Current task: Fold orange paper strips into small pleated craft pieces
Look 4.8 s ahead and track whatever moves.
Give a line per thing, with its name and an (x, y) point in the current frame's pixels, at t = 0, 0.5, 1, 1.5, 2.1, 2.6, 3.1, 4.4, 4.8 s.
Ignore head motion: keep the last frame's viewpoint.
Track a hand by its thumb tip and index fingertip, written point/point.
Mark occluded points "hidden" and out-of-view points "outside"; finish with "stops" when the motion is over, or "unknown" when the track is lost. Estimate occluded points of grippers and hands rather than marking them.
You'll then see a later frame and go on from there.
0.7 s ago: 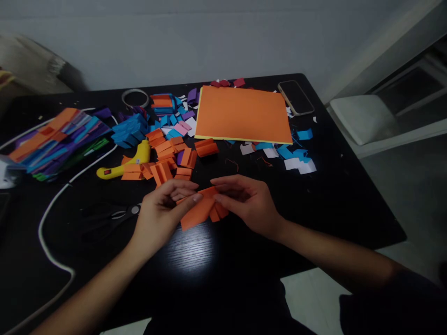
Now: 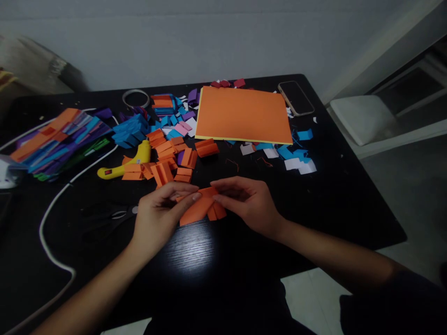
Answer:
left hand: (200, 195)/(197, 189) (199, 194)/(196, 189) (199, 194)/(196, 189) (200, 196)/(198, 192) (200, 197)/(198, 194) (200, 199)/(200, 195) (200, 197)/(201, 191) (205, 200)/(206, 196) (204, 198)/(204, 194)
right hand: (211, 200)/(210, 185) (213, 199)/(211, 184) (216, 190)/(212, 184) (214, 195)/(213, 184) (215, 194)/(213, 188) (215, 192)/(212, 187) (213, 194)/(212, 189) (215, 195)/(208, 190) (215, 198)/(208, 188)

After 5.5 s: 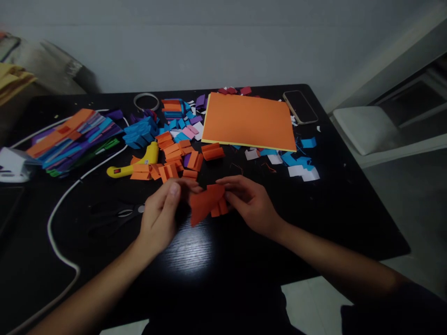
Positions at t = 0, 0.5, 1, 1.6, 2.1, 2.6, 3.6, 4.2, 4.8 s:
folded orange paper strip: (209, 202) (224, 212) (224, 212) (216, 211) (217, 197) (216, 193) (216, 207) (222, 219) (217, 236)
left hand: (179, 183)/(196, 185) (210, 223)/(224, 213) (210, 231)/(226, 233) (209, 221)/(219, 212) (198, 215)/(210, 209) (208, 204)/(204, 192) (200, 209)/(202, 209) (198, 205)/(208, 202) (211, 206)/(210, 200)
right hand: (223, 194)/(216, 183) (224, 196)/(226, 192) (225, 198)/(222, 193) (218, 216)/(219, 212) (222, 198)/(228, 191) (225, 193)/(227, 186) (224, 194)/(221, 187) (223, 197)/(219, 198) (218, 209)/(212, 212)

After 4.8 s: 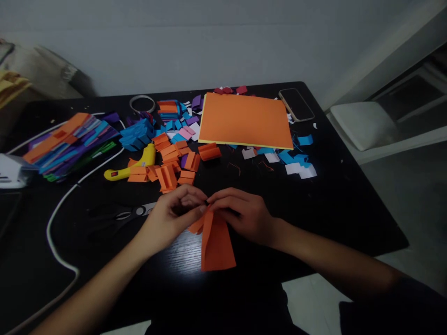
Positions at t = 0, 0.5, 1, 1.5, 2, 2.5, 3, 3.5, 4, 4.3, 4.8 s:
folded orange paper strip: (215, 236) (217, 223) (209, 225) (208, 217) (213, 215) (210, 210) (210, 196) stops
left hand: (209, 206)/(208, 201) (207, 211)/(212, 198) (204, 221)/(210, 218) (203, 214)/(206, 208) (201, 216)/(201, 213) (203, 212)/(203, 213) (209, 202)/(201, 205) (210, 202)/(200, 205) (210, 202)/(197, 205) (208, 203)/(198, 202) (211, 205)/(206, 192)
right hand: (216, 210)/(209, 213) (214, 207)/(214, 196) (218, 201)/(213, 193) (216, 214)/(212, 207) (213, 218)/(214, 212) (213, 213)/(211, 208) (212, 208)/(215, 198) (211, 210)/(214, 198) (211, 208)/(215, 192) (212, 206)/(216, 189) (214, 200)/(216, 198)

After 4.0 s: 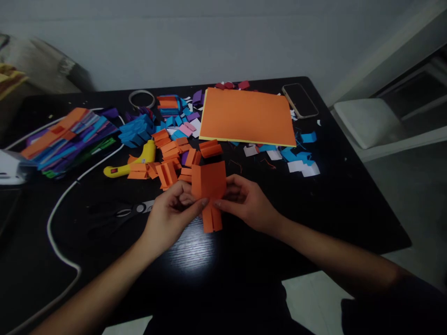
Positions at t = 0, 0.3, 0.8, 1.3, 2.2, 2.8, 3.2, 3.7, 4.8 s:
folded orange paper strip: (210, 193) (209, 191) (208, 192) (206, 190) (210, 189) (208, 186) (207, 201) (208, 206) (207, 206)
left hand: (210, 200)/(197, 203) (209, 201)/(198, 200) (212, 203)/(206, 190) (210, 199)/(205, 188) (208, 198)/(203, 186) (206, 197)/(205, 183) (201, 195)/(198, 182) (202, 193)/(205, 192) (200, 190)/(194, 186)
right hand: (211, 206)/(216, 189) (212, 204)/(217, 186) (215, 198)/(216, 196) (215, 195)/(213, 200) (211, 199)/(212, 197) (214, 194)/(216, 193) (214, 198)/(213, 194) (217, 196)/(216, 193) (211, 206)/(212, 196)

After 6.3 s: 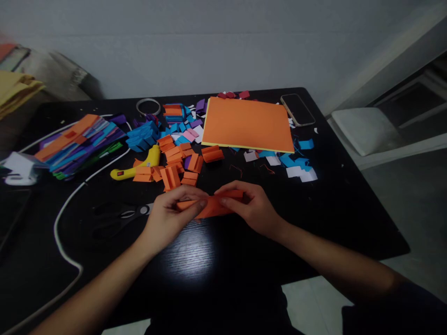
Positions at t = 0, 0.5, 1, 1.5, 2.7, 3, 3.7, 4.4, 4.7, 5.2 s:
folded orange paper strip: (212, 205) (211, 208) (212, 208) (213, 198) (213, 209) (213, 211) (214, 214) (216, 217) (217, 218) (216, 201)
left hand: (209, 203)/(207, 199) (202, 207)/(211, 208) (207, 205)/(207, 208) (206, 195)/(206, 198) (210, 207)/(207, 198) (209, 206)/(209, 203) (208, 206)/(210, 203) (211, 207)/(212, 205) (210, 206)/(213, 205) (206, 200)/(208, 203)
right hand: (219, 200)/(214, 195) (214, 205)/(215, 201) (218, 195)/(219, 197) (210, 213)/(211, 198) (215, 210)/(220, 194) (214, 209)/(213, 202) (214, 209)/(212, 203) (216, 204)/(213, 205) (217, 205)/(213, 206) (217, 203)/(213, 196)

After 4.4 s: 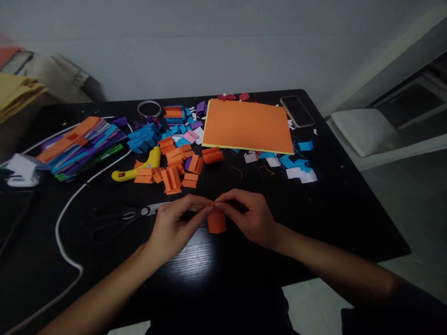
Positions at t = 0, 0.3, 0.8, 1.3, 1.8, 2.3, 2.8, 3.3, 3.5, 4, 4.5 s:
folded orange paper strip: (217, 219) (218, 219) (217, 202) (217, 202) (217, 192) (218, 181) (223, 174) (226, 168) (224, 171) (226, 168) (222, 173)
black-handled scissors: (133, 216) (133, 216) (133, 216) (133, 216) (133, 216) (133, 216) (129, 223) (149, 226) (160, 215) (163, 204) (182, 208)
left hand: (211, 209)/(212, 206) (210, 207)/(213, 207) (206, 202)/(208, 204) (207, 201)/(208, 205) (209, 201)/(207, 207) (144, 209)/(150, 205) (114, 232)/(120, 221) (160, 240)/(151, 218) (161, 224)/(155, 216) (158, 216)/(154, 203) (170, 217)/(168, 206)
right hand: (216, 206)/(214, 206) (217, 206)/(214, 208) (217, 204)/(214, 198) (214, 207)/(216, 201) (214, 205)/(219, 190) (221, 192)/(221, 187) (225, 189)/(228, 180) (229, 183)/(232, 175) (226, 187)/(228, 179) (229, 183)/(231, 177) (225, 191)/(228, 183)

